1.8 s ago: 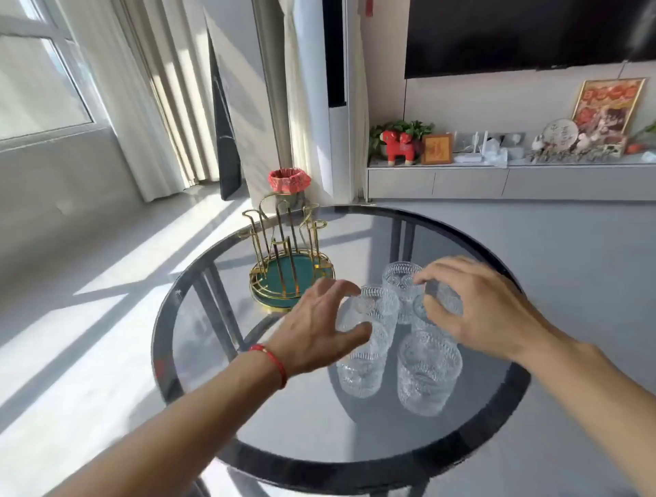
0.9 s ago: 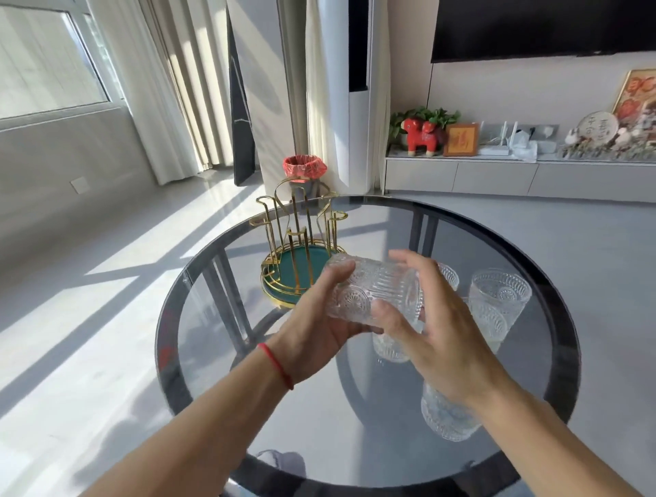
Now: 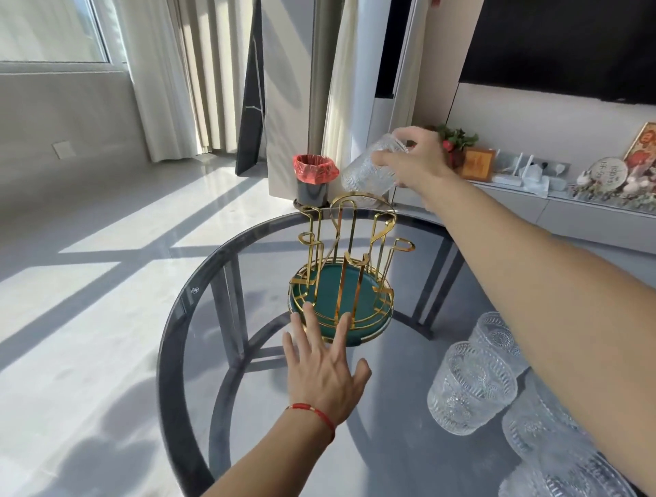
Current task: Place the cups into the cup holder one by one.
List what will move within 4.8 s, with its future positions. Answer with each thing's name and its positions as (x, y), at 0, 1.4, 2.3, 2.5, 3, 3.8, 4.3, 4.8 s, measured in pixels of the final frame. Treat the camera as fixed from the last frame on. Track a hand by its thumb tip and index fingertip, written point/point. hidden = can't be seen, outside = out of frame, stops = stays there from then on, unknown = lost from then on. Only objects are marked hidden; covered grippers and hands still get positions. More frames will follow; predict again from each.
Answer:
clear ribbed glass cup: (372, 169) (349, 225) stops
clear ribbed glass cup: (559, 478) (559, 478) (531, 438) (478, 363) (423, 254) (309, 216) (306, 233) (309, 233)
left hand: (365, 351)/(344, 306) (490, 421)/(495, 406) (581, 448)/(508, 362) (480, 352)/(442, 334) (359, 324)/(351, 323) (350, 359)/(352, 314) (349, 357)/(350, 317) (400, 358)/(394, 325)
right hand: (372, 156)/(394, 133) (542, 335)/(528, 330) (616, 449)/(584, 418) (536, 408)/(526, 338) (457, 244)/(462, 207) (288, 200)/(305, 177) (298, 222)/(297, 195) (455, 272)/(439, 267)

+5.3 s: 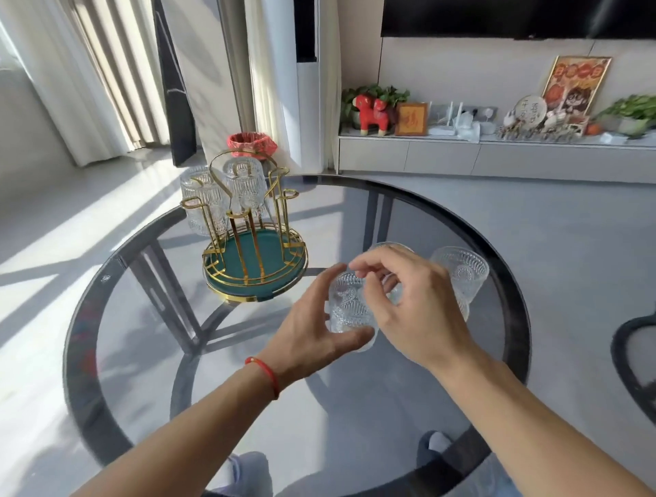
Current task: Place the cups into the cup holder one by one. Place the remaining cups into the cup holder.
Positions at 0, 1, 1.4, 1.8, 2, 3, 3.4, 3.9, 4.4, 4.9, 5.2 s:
clear ribbed glass cup: (351, 307) (310, 272) (348, 168) (297, 147) (289, 164) (283, 191) stops
clear ribbed glass cup: (424, 328) (424, 328) (424, 328) (424, 328) (424, 328) (424, 328) (424, 328) (424, 328) (350, 322) (311, 292) (277, 240)
left hand: (372, 326)/(349, 263) (261, 254)/(287, 258) (281, 305)/(261, 275) (281, 306)/(267, 269) (279, 305)/(266, 271) (281, 305)/(267, 268) (300, 321)/(293, 282) (418, 359)/(397, 303) (369, 325)/(337, 280) (286, 307)/(278, 258) (265, 336)/(259, 277)
right hand: (373, 273)/(356, 266) (313, 265)/(327, 234) (341, 152)/(375, 126) (281, 141)/(299, 104) (280, 164)/(280, 127) (314, 188)/(300, 165) (441, 260)/(436, 235) (455, 325)/(439, 316) (393, 324)/(378, 310) (325, 285)/(322, 277) (269, 249)/(299, 201)

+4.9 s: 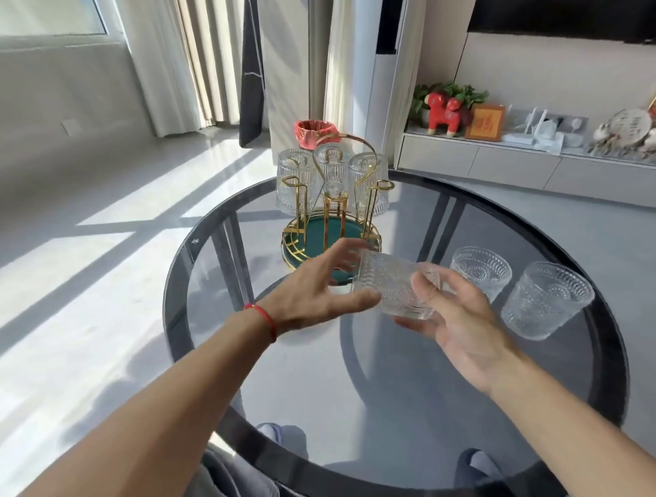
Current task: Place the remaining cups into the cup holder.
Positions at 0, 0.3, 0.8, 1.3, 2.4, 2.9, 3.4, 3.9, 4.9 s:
clear ribbed glass cup: (396, 285) (380, 229) (300, 173) (293, 207) stops
clear ribbed glass cup: (479, 273) (479, 273) (479, 273) (479, 273) (467, 283) (428, 299) (400, 265) (449, 197) (376, 208)
left hand: (380, 295)/(369, 247) (339, 319)/(337, 262) (338, 318)/(337, 283) (337, 319)/(336, 286) (408, 313)/(412, 288) (438, 338)/(419, 266) (407, 267)/(375, 245) (361, 291)/(350, 256) (360, 279)/(349, 257)
right hand: (417, 280)/(407, 272) (382, 236)/(414, 193) (282, 166)/(297, 119) (275, 198)/(288, 166) (451, 290)/(480, 244) (410, 321)/(418, 260) (423, 259)/(403, 266) (462, 175)/(484, 172) (359, 201)/(385, 170)

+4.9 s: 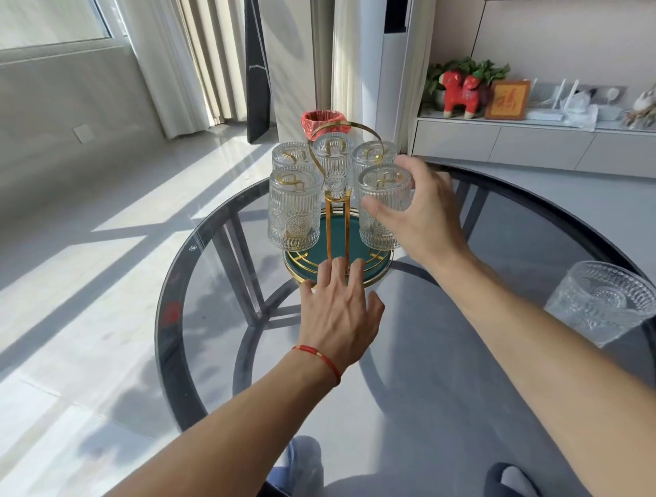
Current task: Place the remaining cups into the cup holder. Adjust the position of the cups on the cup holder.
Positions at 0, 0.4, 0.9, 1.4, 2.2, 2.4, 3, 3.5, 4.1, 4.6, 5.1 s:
clear ribbed glass cup: (384, 207) (387, 209) (387, 209) (387, 209) (387, 209) (387, 209) (387, 209) (387, 209) (387, 209) (386, 217) (395, 220)
clear ribbed glass cup: (600, 303) (600, 303) (600, 303) (571, 311) (424, 272) (426, 219) (335, 191) (329, 225) (328, 234) stops
left hand: (370, 288)/(357, 262) (373, 301)/(363, 261) (462, 340)/(459, 296) (465, 364)/(463, 319) (393, 252)/(401, 247) (381, 292)/(382, 290) (375, 333)/(370, 291) (373, 333)/(364, 301) (376, 323)/(363, 275) (373, 322)/(354, 276) (364, 326)/(346, 282)
right hand: (366, 199)/(395, 161) (407, 233)/(431, 183) (609, 291)/(618, 255) (543, 337)/(569, 295) (448, 259)/(436, 245) (435, 220)/(456, 171) (314, 175)/(349, 132) (309, 212)/(328, 180) (396, 218)/(407, 186) (371, 223)/(380, 183) (380, 223)/(399, 185)

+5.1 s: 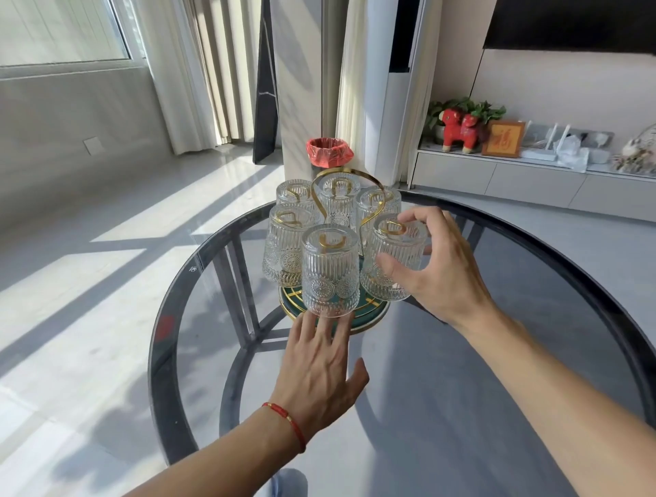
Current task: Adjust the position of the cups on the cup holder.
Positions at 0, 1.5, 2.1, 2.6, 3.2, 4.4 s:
clear ribbed glass cup: (378, 202) (378, 202) (378, 202) (380, 202) (377, 202) (334, 193)
right hand: (379, 259)/(398, 223) (402, 242)/(400, 225) (415, 156)/(385, 173) (410, 159)/(379, 194) (412, 167)/(383, 196) (323, 124)/(329, 182)

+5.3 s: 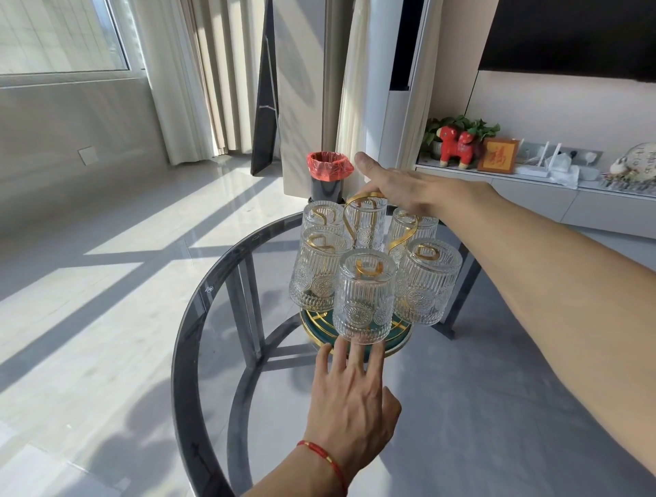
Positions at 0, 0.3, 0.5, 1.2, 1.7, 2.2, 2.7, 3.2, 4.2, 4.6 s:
right hand: (357, 151)/(351, 203) (356, 152)/(349, 202) (354, 137)/(347, 193) (313, 175)/(319, 215) (306, 178)/(314, 204) (314, 169)/(317, 213) (351, 172)/(346, 184) (325, 278)/(315, 237) (319, 296)/(299, 240) (322, 297)/(302, 237)

